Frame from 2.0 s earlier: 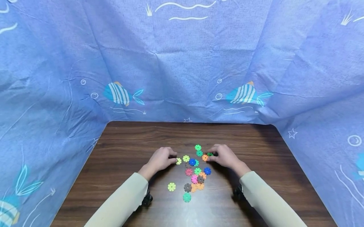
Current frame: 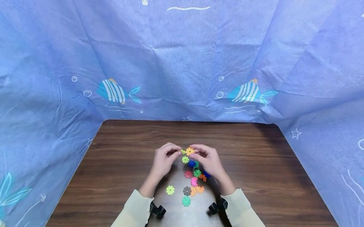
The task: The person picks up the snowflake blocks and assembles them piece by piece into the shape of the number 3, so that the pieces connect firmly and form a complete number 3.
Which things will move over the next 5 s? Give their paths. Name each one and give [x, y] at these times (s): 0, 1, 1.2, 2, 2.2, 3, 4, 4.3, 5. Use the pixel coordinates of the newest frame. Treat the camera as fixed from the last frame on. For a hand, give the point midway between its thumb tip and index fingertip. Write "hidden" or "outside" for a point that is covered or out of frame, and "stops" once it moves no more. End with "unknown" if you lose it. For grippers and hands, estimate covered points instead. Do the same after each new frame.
yellow snowflake block: [184, 151] [178, 150] [173, 148] [173, 148] [174, 150] [178, 154] [180, 156] [180, 157] [178, 164]
orange snowflake block: [189, 151] [183, 150] [178, 147] [177, 146] [177, 147] [182, 150] [184, 153] [184, 153] [181, 159]
teal green snowflake block: [199, 155] [199, 155] [199, 155] [200, 154] [200, 155] [190, 147] [190, 149] [189, 149] [184, 152]
left hand: [182, 151] [179, 150] [174, 148] [172, 148] [172, 149] [177, 151] [179, 152] [181, 152] [181, 155]
right hand: [191, 152] [189, 153] [196, 149] [200, 156] [201, 156] [191, 147] [191, 150] [190, 151] [196, 154]

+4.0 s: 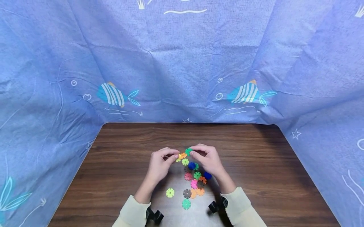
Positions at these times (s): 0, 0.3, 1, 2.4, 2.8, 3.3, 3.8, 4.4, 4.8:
yellow snowflake block: [179, 159] [179, 160] [178, 167] [174, 168] [174, 165] [177, 166] stops
orange snowflake block: [183, 156] [183, 155] [180, 161] [177, 162] [176, 160] [178, 162] hidden hidden hidden
teal green snowflake block: [189, 151] [189, 151] [183, 155] [179, 156] [178, 154] [181, 156] stops
light green snowflake block: hidden hidden hidden [198, 146] [191, 150] [188, 155] stops
right hand: [190, 153] [189, 153] [195, 157] [198, 147] [191, 150] [188, 154] [189, 154] [188, 155] [188, 157]

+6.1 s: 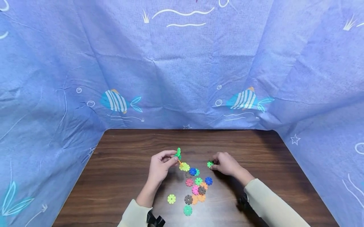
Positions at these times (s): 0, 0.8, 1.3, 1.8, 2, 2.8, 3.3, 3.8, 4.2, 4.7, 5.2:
orange snowflake block: [180, 162] [179, 164] [179, 166] [179, 167] [179, 168] [173, 168] [174, 168] [175, 168] [178, 170] [178, 169] [176, 167]
teal green snowflake block: [179, 156] [180, 159] [181, 160] [180, 161] [179, 161] [170, 164] [170, 164] [171, 165] stops
light green snowflake block: [179, 152] [181, 154] [182, 155] [181, 157] [181, 158] [170, 158] [170, 159] [172, 160] [176, 162] hidden hidden
light green snowflake block: [210, 164] [191, 148] [186, 149] [184, 152] [183, 153] [172, 153] [171, 152] [173, 154] [177, 155] [179, 155] [180, 156]
blue snowflake block: [193, 172] [193, 172] [193, 172] [193, 172] [193, 172] [193, 172] [193, 171] [190, 154] [188, 150] [185, 153] [185, 155]
right hand: [211, 167] [192, 148] [187, 150] [184, 151] [183, 152] [187, 160] [192, 170] [191, 157] [188, 149] [185, 153] [184, 155]

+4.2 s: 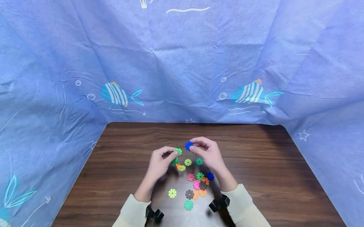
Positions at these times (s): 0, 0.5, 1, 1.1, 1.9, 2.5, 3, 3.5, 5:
yellow snowflake block: [182, 168] [181, 166] [179, 163] [182, 166] [178, 165] [177, 165] [178, 168] [179, 170] [178, 177]
orange snowflake block: [179, 166] [178, 166] [177, 164] [179, 166] [174, 164] [174, 164] [174, 166] [176, 168] [175, 177]
teal green snowflake block: [175, 162] [177, 161] [174, 161] [174, 161] [170, 160] [170, 160] [171, 162] [173, 164] [172, 172]
light green snowflake block: [178, 151] [180, 151] [181, 153] [181, 152] [171, 148] [172, 149] [174, 150] [177, 152] hidden
blue snowflake block: [189, 146] [186, 150] [186, 152] [186, 152] [176, 145] [177, 147] [180, 148] [182, 150] [178, 161]
teal green snowflake block: [199, 161] [199, 161] [199, 161] [199, 161] [200, 162] [195, 155] [190, 145] [190, 147] [184, 156]
left hand: [177, 153] [181, 154] [182, 154] [182, 154] [172, 148] [173, 149] [175, 151] [178, 152] [181, 156]
right hand: [190, 146] [187, 150] [186, 152] [186, 151] [198, 161] [196, 156] [192, 145] [191, 147] [186, 156]

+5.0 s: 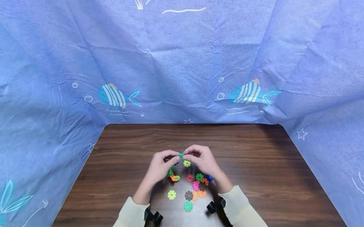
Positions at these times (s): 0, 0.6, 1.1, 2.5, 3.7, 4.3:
yellow snowflake block: [177, 178] [170, 169] [171, 172] [178, 173] [179, 168] [179, 170]
orange snowflake block: [173, 178] [166, 168] [167, 170] [173, 171] stops
teal green snowflake block: [170, 173] [161, 165] [161, 168] [168, 169] [170, 167] [171, 169]
light green snowflake block: hidden [160, 162] [161, 163] [167, 165] hidden hidden
blue snowflake block: [176, 162] [163, 156] [164, 157] hidden hidden hidden
teal green snowflake block: [181, 156] [168, 150] [169, 150] [175, 151] [177, 152] [178, 153]
yellow snowflake block: [187, 163] [187, 163] [188, 162] [183, 151] stops
left hand: [180, 157] [166, 150] [167, 151] [172, 151] [176, 154] [177, 154]

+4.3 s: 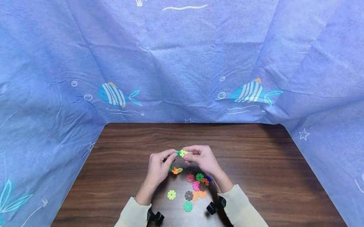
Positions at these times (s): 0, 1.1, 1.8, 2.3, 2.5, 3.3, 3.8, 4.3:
yellow snowflake block: [179, 170] [172, 166] [172, 168] [171, 163] [173, 162] [178, 170] [180, 174] [181, 177]
orange snowflake block: [175, 171] [168, 167] [167, 169] [166, 165] [169, 164] [173, 169] [175, 173] [176, 176]
teal green snowflake block: [171, 169] [162, 166] [161, 168] [160, 164] [163, 164] [167, 168] [168, 171] [171, 175]
light green snowflake block: hidden [161, 162] [159, 162] [159, 160] [161, 160] [164, 161] [166, 163] [168, 167]
blue snowflake block: hidden [163, 155] [161, 154] [161, 155] [162, 155] [165, 155] [168, 157] [170, 160]
teal green snowflake block: [179, 153] [166, 147] [164, 147] [164, 146] [165, 147] [168, 148] [170, 150] [173, 153]
yellow snowflake block: [184, 153] [171, 146] [169, 146] [169, 146] [169, 145] [173, 147] [175, 149] [177, 152]
brown snowflake block: [190, 170] [190, 170] [190, 170] [190, 170] [191, 169] [183, 147] stops
left hand: [177, 155] [164, 148] [162, 147] [162, 148] [163, 148] [167, 149] [169, 150] [172, 152]
right hand: [183, 154] [191, 166] [188, 169] [189, 170] [190, 170] [185, 147] stops

